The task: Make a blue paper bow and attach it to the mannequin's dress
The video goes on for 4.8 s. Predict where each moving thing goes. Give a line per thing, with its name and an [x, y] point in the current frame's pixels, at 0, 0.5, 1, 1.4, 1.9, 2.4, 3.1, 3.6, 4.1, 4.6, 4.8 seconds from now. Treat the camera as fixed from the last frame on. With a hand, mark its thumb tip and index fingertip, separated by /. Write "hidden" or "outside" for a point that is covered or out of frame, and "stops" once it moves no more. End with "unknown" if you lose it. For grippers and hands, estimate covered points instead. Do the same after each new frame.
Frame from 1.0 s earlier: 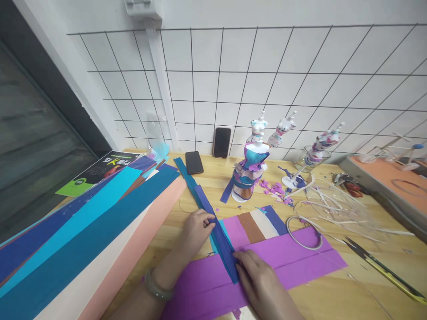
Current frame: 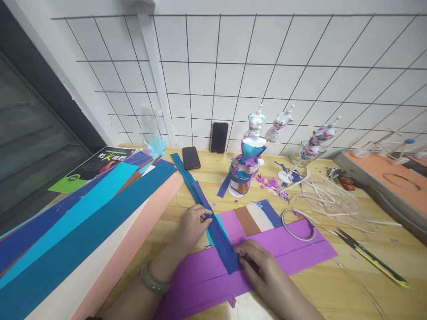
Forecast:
left hand: [210, 219]/[214, 215] [210, 219]/[214, 216] [211, 219]/[214, 215] [211, 219]/[214, 215] [212, 219]/[214, 215] [210, 218]/[213, 215] [209, 218]/[211, 209] [210, 213]/[207, 214] [223, 220]/[229, 229] [215, 218]/[218, 216] [214, 215]/[216, 215]
right hand: [243, 258]/[234, 259] [239, 262]/[228, 262] [237, 258]/[230, 252] [237, 255]/[228, 244] [235, 257]/[228, 243] [236, 258]/[228, 246] [235, 258]/[228, 247] [234, 256]/[230, 245] [236, 255]/[232, 245] [232, 261]/[230, 249] [232, 260]/[230, 248]

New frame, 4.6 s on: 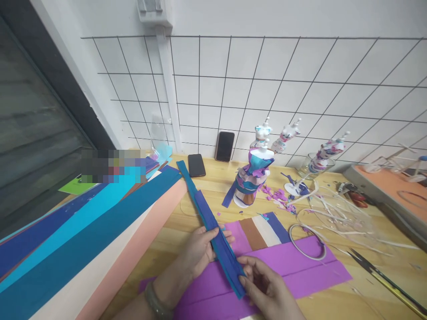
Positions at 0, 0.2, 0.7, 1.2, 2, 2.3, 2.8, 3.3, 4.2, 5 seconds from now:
layered blue and teal paper strips: [220, 244] [220, 242] [218, 242] [218, 242] [219, 241] [220, 241] [222, 240] [223, 241] [218, 258] [220, 250]
left hand: [220, 228]/[223, 227] [219, 225]/[222, 225] [216, 225]/[219, 225] [222, 230]/[221, 224] [215, 226]/[220, 223] [218, 226]/[224, 226] [230, 236]/[233, 239] [217, 220]/[220, 225] [214, 221]/[217, 225] [227, 240]/[230, 243]
right hand: [238, 276]/[236, 264] [238, 275]/[235, 263] [237, 278]/[234, 263] [237, 275]/[233, 261] [238, 273]/[235, 259] [238, 271]/[234, 259] [240, 269]/[238, 255] [242, 272]/[238, 256] [236, 300]/[221, 288] [235, 292]/[224, 281]

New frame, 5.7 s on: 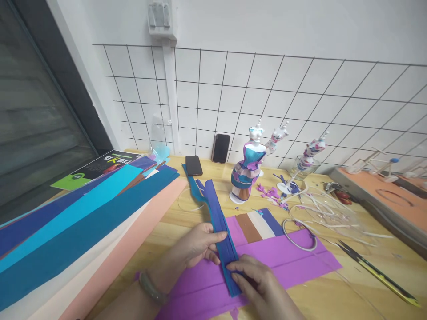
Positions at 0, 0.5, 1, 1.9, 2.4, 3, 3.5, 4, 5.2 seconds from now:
layered blue and teal paper strips: [223, 240] [224, 240] [224, 238] [221, 233] [220, 231] [220, 229] [220, 231] stops
yellow and black thread snips: [374, 270] [374, 270] [374, 270] [371, 266] [282, 244] [247, 222] [242, 222] [241, 223] [236, 221]
left hand: [230, 235]/[232, 240] [226, 232]/[225, 235] unknown
right hand: [233, 274]/[222, 273] [235, 273]/[225, 272] [235, 271]/[226, 268] [373, 268]/[360, 265] [277, 240]/[277, 249] [235, 219]/[244, 229] [228, 220]/[233, 230] [228, 220]/[233, 230] [224, 221]/[236, 228]

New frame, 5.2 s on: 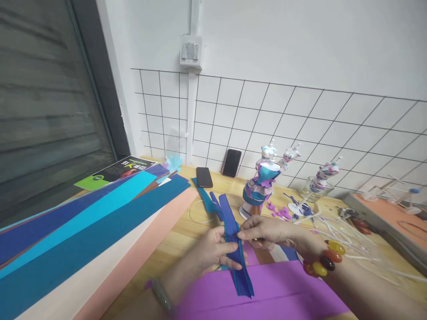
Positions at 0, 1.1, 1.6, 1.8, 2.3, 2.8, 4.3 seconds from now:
layered blue and teal paper strips: [235, 247] [239, 268] [230, 263] [228, 258] [230, 260] [237, 270] [243, 266]
yellow and black thread snips: [252, 236] [268, 245] [287, 269] [289, 272] [383, 291] [404, 301] [404, 301]
left hand: [244, 246]/[243, 235] [238, 241]/[239, 243] [233, 234]/[234, 236] [232, 233]/[234, 235] [237, 234]/[236, 235] [239, 239]/[234, 231] [250, 251]/[248, 260]
right hand: [239, 235]/[251, 244] [255, 235]/[258, 250] [280, 275]/[270, 271] [284, 276]/[288, 286] [372, 281]/[380, 300] [347, 297]/[327, 268] [262, 278]/[254, 283]

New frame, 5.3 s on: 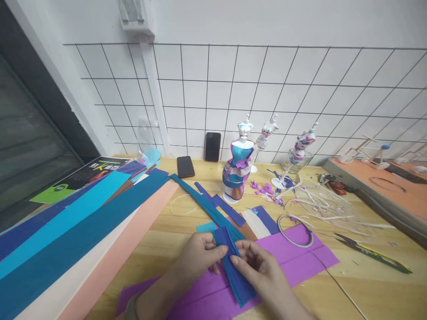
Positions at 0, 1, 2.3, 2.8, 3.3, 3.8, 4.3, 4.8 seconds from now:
layered blue and teal paper strips: [234, 265] [236, 274] [238, 268] [238, 269] [237, 266] [235, 271] [234, 271] [222, 252]
left hand: [230, 247]/[227, 254] [235, 255]/[230, 261] [233, 251]/[227, 257] [232, 253]/[226, 257] [235, 251]/[227, 234] [232, 248]/[228, 254] [235, 250]/[232, 257] [224, 235]/[225, 239]
right hand: [231, 256]/[233, 251] [237, 253]/[241, 241] [239, 249]/[242, 237] [239, 248]/[243, 238] [239, 249]/[244, 238] [235, 253]/[239, 239] [233, 256]/[237, 239] [228, 266]/[232, 249]

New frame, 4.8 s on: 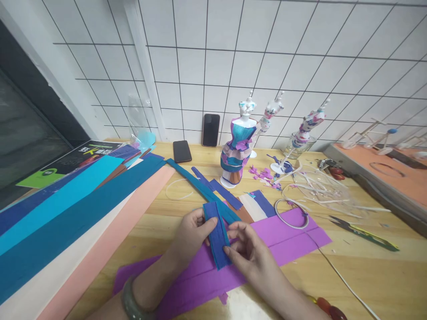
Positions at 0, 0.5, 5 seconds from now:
layered blue and teal paper strips: [218, 235] [217, 233] [223, 241]
left hand: [220, 218]/[221, 222] [217, 215]/[219, 217] [222, 225]/[217, 234]
right hand: [223, 247]/[228, 231] [229, 242]/[228, 235] [233, 240]/[230, 232]

